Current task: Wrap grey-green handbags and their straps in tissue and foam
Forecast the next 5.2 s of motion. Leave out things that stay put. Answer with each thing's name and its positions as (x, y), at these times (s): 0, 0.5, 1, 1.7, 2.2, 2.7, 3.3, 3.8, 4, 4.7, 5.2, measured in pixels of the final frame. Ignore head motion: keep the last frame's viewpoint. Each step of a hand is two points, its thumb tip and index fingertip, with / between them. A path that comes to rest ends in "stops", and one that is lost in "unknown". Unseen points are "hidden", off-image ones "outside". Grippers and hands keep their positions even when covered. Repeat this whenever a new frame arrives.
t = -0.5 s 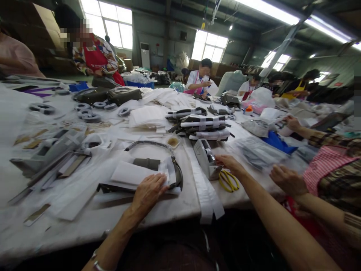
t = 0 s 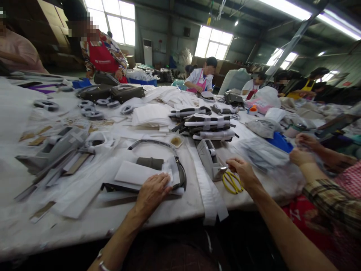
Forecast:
grey-green handbag with strap and white foam padding: (145, 172) (145, 172) (145, 172) (145, 172) (145, 172) (142, 175) (150, 172) (154, 174) (154, 174) stops
thin white foam strip: (170, 169) (172, 171) (176, 175) (176, 174) (175, 174) (176, 176) (178, 169) stops
piece of clear tape: (225, 165) (218, 178) (162, 169) (165, 165) (166, 167) hidden hidden hidden hidden hidden hidden
left hand: (170, 185)/(171, 178) (171, 188)/(171, 179) (173, 189)/(170, 180) (174, 188)/(170, 180) (174, 188)/(171, 179) (175, 190)/(170, 178) (137, 184)/(134, 171) (137, 193)/(136, 180) (134, 197)/(134, 186) (136, 199)/(142, 187) (132, 199)/(141, 189)
right hand: (226, 162)/(227, 165) (216, 178)/(220, 184) (166, 170)/(166, 169) (165, 166)/(161, 157) (161, 159)/(160, 158) unknown

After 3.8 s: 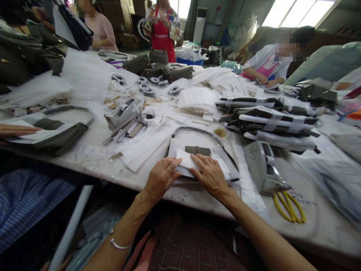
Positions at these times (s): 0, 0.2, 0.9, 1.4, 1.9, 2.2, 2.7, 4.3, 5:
grey-green handbag with strap and white foam padding: (198, 160) (198, 159) (198, 161) (198, 161) (198, 161) (199, 160) (195, 161) (198, 157) (195, 151)
thin white foam strip: (222, 164) (222, 164) (222, 164) (222, 164) (222, 164) (222, 164) (221, 168) (220, 155) (212, 145)
long white foam strip: hidden hidden hidden hidden hidden hidden (246, 188) (238, 191) (208, 198)
left hand: (182, 172)/(182, 160) (178, 174)/(178, 164) (178, 176)/(184, 167) (174, 174)/(182, 168) (178, 173)/(184, 166) (179, 171)/(186, 164) (176, 174)/(182, 170) (173, 171)/(176, 161) (168, 169)/(170, 158)
right hand: (192, 168)/(192, 156) (188, 172)/(189, 159) (193, 173)/(184, 162) (189, 174)/(184, 163) (185, 176)/(184, 164) (188, 171)/(185, 161) (208, 150)/(205, 145) (228, 189)/(225, 189) (197, 167)/(199, 158)

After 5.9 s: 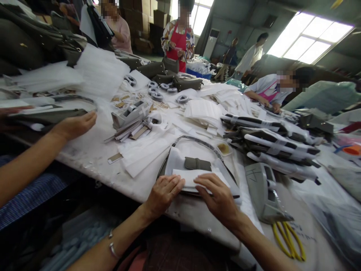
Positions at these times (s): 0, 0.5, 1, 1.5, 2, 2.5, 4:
long white foam strip: (187, 211) (187, 211) (186, 151) (190, 145) (180, 164) (183, 145) (186, 167)
left hand: (178, 188)/(185, 182) (179, 186)/(185, 179) (182, 183)/(188, 177) (186, 185)/(191, 178) (185, 186)/(191, 179) stops
right hand: (197, 188)/(191, 182) (173, 157)/(176, 155) (189, 151)/(188, 146) (190, 134)/(191, 135) (184, 162)/(181, 160) (185, 126)/(184, 126) (188, 160)/(185, 159)

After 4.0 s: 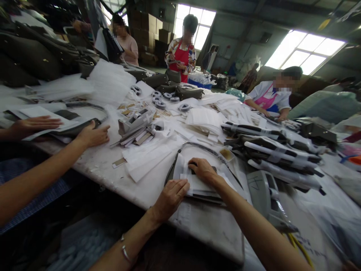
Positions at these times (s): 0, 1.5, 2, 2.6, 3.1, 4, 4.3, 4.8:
long white foam strip: (187, 173) (186, 229) (188, 188) (188, 217) (188, 166) (186, 187) stops
left hand: (184, 192)/(191, 186) (186, 194)/(192, 189) (188, 204)/(190, 190) (179, 194)/(188, 186) stops
right hand: (189, 166)/(186, 165) (194, 227)/(184, 227) (192, 193)/(189, 194) (189, 196)/(187, 191) (193, 152)/(193, 156) (191, 183)/(190, 185) (188, 197)/(184, 197) (183, 172)/(182, 166)

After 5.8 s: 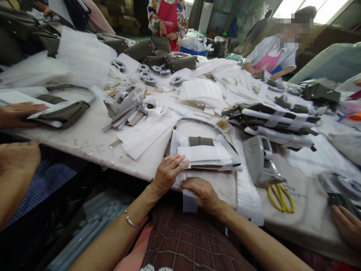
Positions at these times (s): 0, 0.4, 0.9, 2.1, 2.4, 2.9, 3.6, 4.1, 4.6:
long white foam strip: (189, 196) (187, 189) (183, 148) (184, 146) (185, 146) (185, 145) (184, 144) (183, 146) (181, 146)
piece of clear tape: hidden hidden hidden hidden hidden hidden (274, 181) (199, 148) (179, 141)
left hand: (180, 167)/(190, 162) (182, 170)/(189, 163) (185, 159)/(183, 164) (194, 168)/(191, 155) (191, 164)/(192, 154) (192, 163)/(191, 153) (192, 164)/(190, 154) (196, 169)/(191, 154) (197, 169)/(191, 154)
right hand: (188, 194)/(180, 190) (190, 181)/(179, 181) (186, 149)/(185, 152) (204, 143)/(202, 139) (260, 172)/(258, 165) (278, 163)/(280, 161) (280, 189)/(280, 189) (200, 149)/(202, 151) (183, 146)/(182, 141)

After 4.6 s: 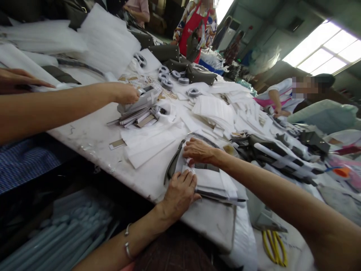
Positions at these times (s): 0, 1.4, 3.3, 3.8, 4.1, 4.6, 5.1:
long white foam strip: (187, 164) (197, 168) hidden hidden hidden (194, 187) (194, 187)
piece of clear tape: (186, 157) (194, 158) hidden hidden hidden hidden hidden
brown paper hang tag with string: hidden hidden (168, 93) (163, 94) (165, 88) (191, 154) (207, 167)
left hand: (201, 196)/(197, 177) (194, 190)/(198, 176) unknown
right hand: (189, 164)/(189, 159) (196, 154)/(196, 145) unknown

